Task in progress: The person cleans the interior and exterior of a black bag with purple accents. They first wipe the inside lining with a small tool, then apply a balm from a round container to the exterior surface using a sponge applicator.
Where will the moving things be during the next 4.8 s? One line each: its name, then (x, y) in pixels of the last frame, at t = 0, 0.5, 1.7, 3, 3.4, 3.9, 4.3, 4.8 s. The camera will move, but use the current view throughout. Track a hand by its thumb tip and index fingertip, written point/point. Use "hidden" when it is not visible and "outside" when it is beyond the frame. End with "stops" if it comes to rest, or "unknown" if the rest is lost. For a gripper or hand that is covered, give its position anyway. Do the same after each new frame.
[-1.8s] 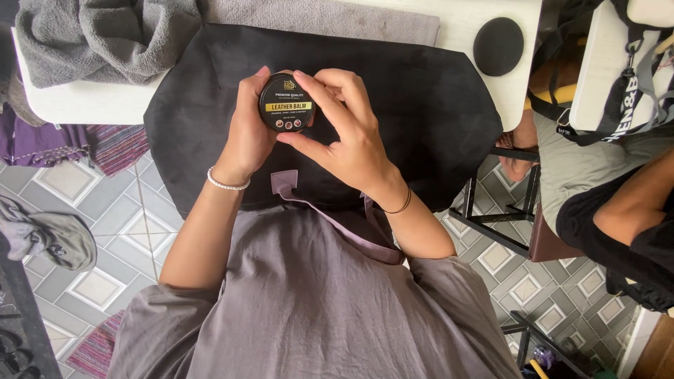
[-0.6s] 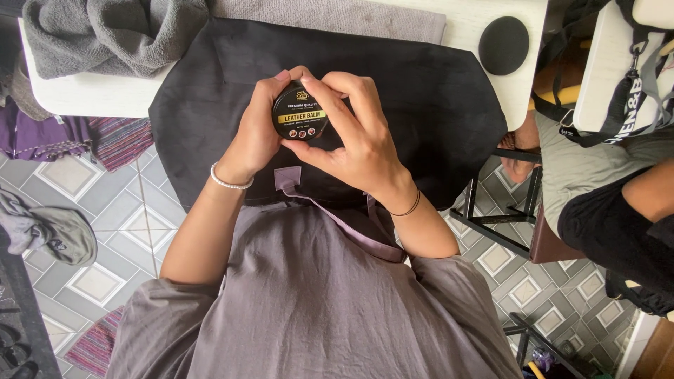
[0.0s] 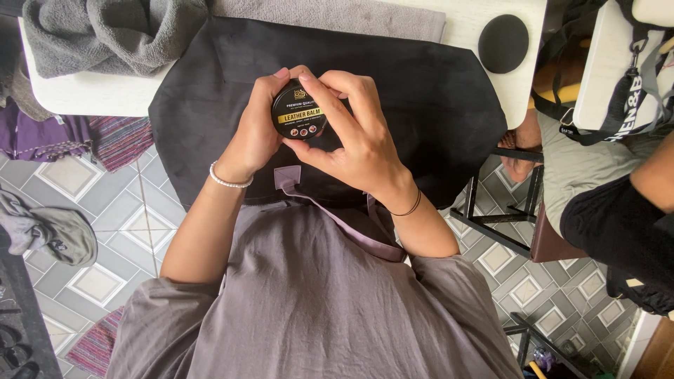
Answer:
round black leather balm jar: (300, 114) (301, 111) (300, 108) (315, 84) (316, 98) (306, 106) (310, 102) (314, 100)
black jar lid with yellow label: (300, 111) (302, 108) (310, 106) hidden hidden hidden hidden (295, 96)
round black sponge applicator: (503, 43) (503, 43) (503, 43) (503, 43) (503, 43) (503, 43) (530, 42) (352, 95)
left hand: (278, 73)/(318, 89) (276, 71)/(318, 87) (278, 77)/(317, 95) (297, 104)/(298, 38) (294, 119)/(310, 61) (278, 116)/(315, 76) (280, 103)/(320, 74) (295, 109)/(312, 69)
right hand: (293, 132)/(304, 77) (285, 139)/(300, 69) (309, 129)/(284, 97) (302, 124)/(334, 54) (305, 138)/(332, 72) (519, 48)/(550, 35) (509, 47)/(554, 30) (355, 88)/(339, 69)

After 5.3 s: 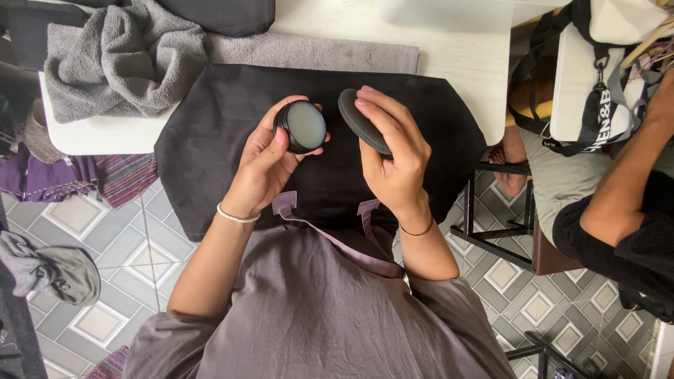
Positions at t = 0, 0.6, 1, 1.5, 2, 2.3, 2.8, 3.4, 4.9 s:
round black leather balm jar: (303, 125) (314, 101) (315, 79) (318, 63) (320, 55) (321, 59) (303, 88) (302, 91) (315, 88)
black jar lid with yellow label: (288, 122) (298, 94) (296, 68) (301, 49) (303, 42) (302, 45) (292, 79) (280, 86) (298, 85)
round black sponge applicator: (364, 123) (396, 66) (383, 3) outside outside outside (337, 52) (372, 74) (368, 76)
left hand: (280, 130)/(302, 98) (287, 100)/(314, 76) (287, 68)/(317, 61) (295, 44)/(323, 51) (296, 37)/(323, 45) (293, 43)/(324, 40) (291, 86)/(319, 56) (271, 82)/(306, 53) (297, 81)/(320, 59)
right hand: (362, 117)/(355, 102) (377, 95)/(383, 79) (367, 54)/(372, 39) (356, 27)/(359, 14) (360, 16)/(361, 2) (359, 22)/(360, 5) (338, 79)/(313, 57) (367, 83)/(345, 62) (366, 83)/(336, 70)

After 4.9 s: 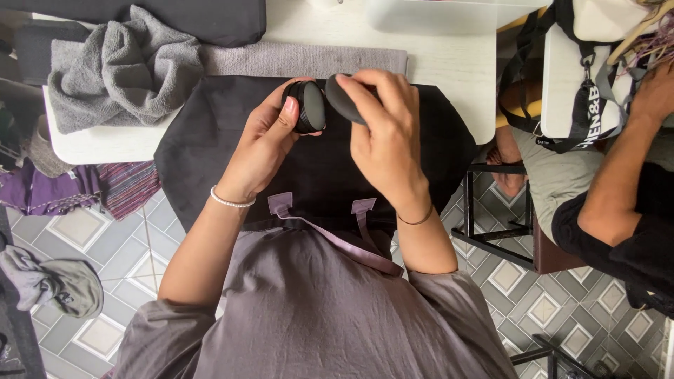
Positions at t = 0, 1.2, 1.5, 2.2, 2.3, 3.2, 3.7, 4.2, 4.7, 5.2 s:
round black leather balm jar: (310, 106) (325, 43) (334, 46) (343, 50) stops
black jar lid with yellow label: (294, 104) (320, 49) (325, 39) stops
round black sponge applicator: (350, 99) (404, 82) (401, 86) (390, 88) (361, 98) (298, 115) (309, 130) (276, 92) (342, 118) (275, 95)
left hand: (293, 101)/(313, 80) (309, 21)/(322, 33) (318, 22)/(327, 36) (261, 78)/(261, 67) (243, 83)/(234, 78) (243, 79)/(234, 83) (240, 81)/(234, 85) (240, 80)/(234, 85) stops
right hand: (354, 101)/(327, 90) (411, 81)/(408, 63) (407, 85)/(407, 64) (385, 90)/(386, 74) (349, 101)/(347, 80) (298, 124)/(282, 109) (297, 142)/(291, 131) (268, 112)/(257, 93) (334, 129)/(323, 114) (263, 109)/(253, 91)

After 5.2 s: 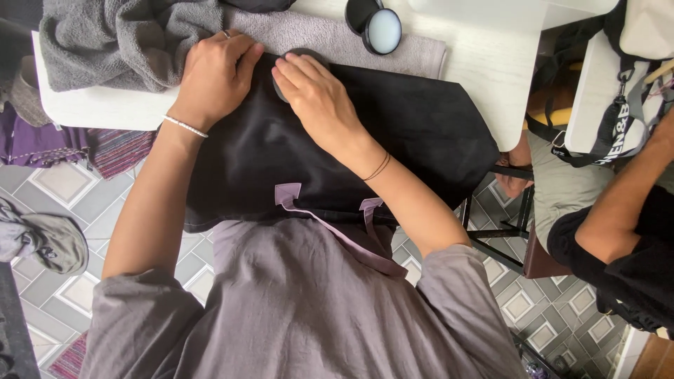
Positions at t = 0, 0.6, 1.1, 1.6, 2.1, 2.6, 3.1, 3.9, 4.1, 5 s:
round black sponge applicator: (301, 75) (364, 136) (294, 73) (290, 71) (346, 134) (319, 90) (401, 109) (372, 141) (360, 115) (308, 86)
right hand: (286, 89)/(277, 66) (364, 151)/(343, 133) (279, 89)/(270, 66) (277, 82)/(269, 60) (333, 144)/(321, 134) (301, 100)/(292, 81) (392, 112)/(380, 93) (363, 150)/(350, 135) (349, 126)/(339, 106) (292, 102)/(286, 84)

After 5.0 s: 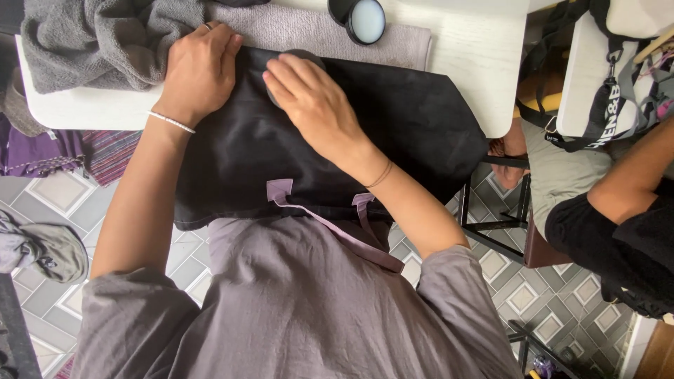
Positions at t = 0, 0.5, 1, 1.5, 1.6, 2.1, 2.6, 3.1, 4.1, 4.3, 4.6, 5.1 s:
round black sponge applicator: (296, 77) (325, 102) (298, 106) (406, 70) (414, 51) (377, 21) (392, 29) (389, 28) (429, 37) (408, 58) (304, 65) (234, 84)
left hand: (236, 40)/(230, 50) (223, 38)/(225, 42) (224, 44)/(223, 40) (268, 45)/(265, 26) (313, 53)/(312, 23) (362, 54)/(356, 7) (361, 53)/(357, 7) (361, 53)/(357, 6) (366, 55)/outside (344, 40)/outside (166, 73)/(150, 87) (171, 91)/(171, 96)
right hand: (282, 94)/(274, 75) (310, 109)/(302, 99) (283, 116)/(278, 109) (400, 78)/(399, 48) (412, 61)/(409, 29) (382, 32)/(376, 7) (405, 41)/(388, 17) (400, 38)/(392, 18) (425, 41)/(423, 14) (409, 60)/(407, 34) (301, 75)/(283, 44) (222, 99)/(216, 86)

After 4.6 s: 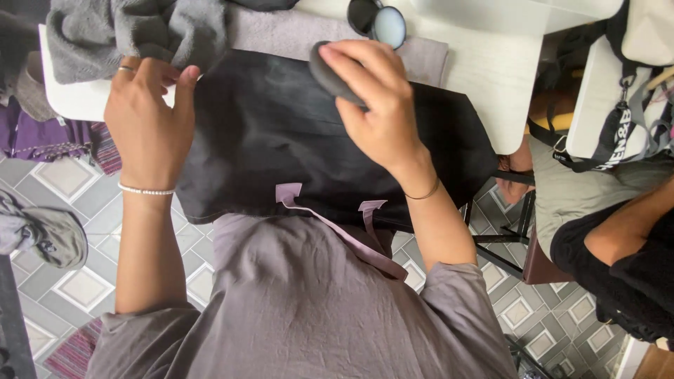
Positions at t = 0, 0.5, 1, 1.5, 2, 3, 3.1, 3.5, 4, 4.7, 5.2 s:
round black sponge applicator: (337, 74) (260, 85) (257, 71) (297, 84) (247, 105) (318, 116) (334, 116) (266, 66) (324, 88) (304, 127) (244, 107)
left hand: (193, 69)/(176, 81) (194, 86)/(193, 90) (201, 86)/(197, 98) (200, 86)/(197, 96) (202, 84)/(196, 100) (204, 85)/(197, 101) (203, 86)/(196, 100) (202, 79)/(193, 102) stops
right hand: (332, 83)/(319, 52) (246, 98)/(241, 85) (253, 78)/(237, 59) (286, 94)/(282, 85) (238, 113)/(231, 107) (303, 124)/(300, 120) (324, 129)/(317, 127) (250, 78)/(243, 61) (312, 88)/(307, 84) (304, 127)/(292, 130) (232, 115)/(223, 106)

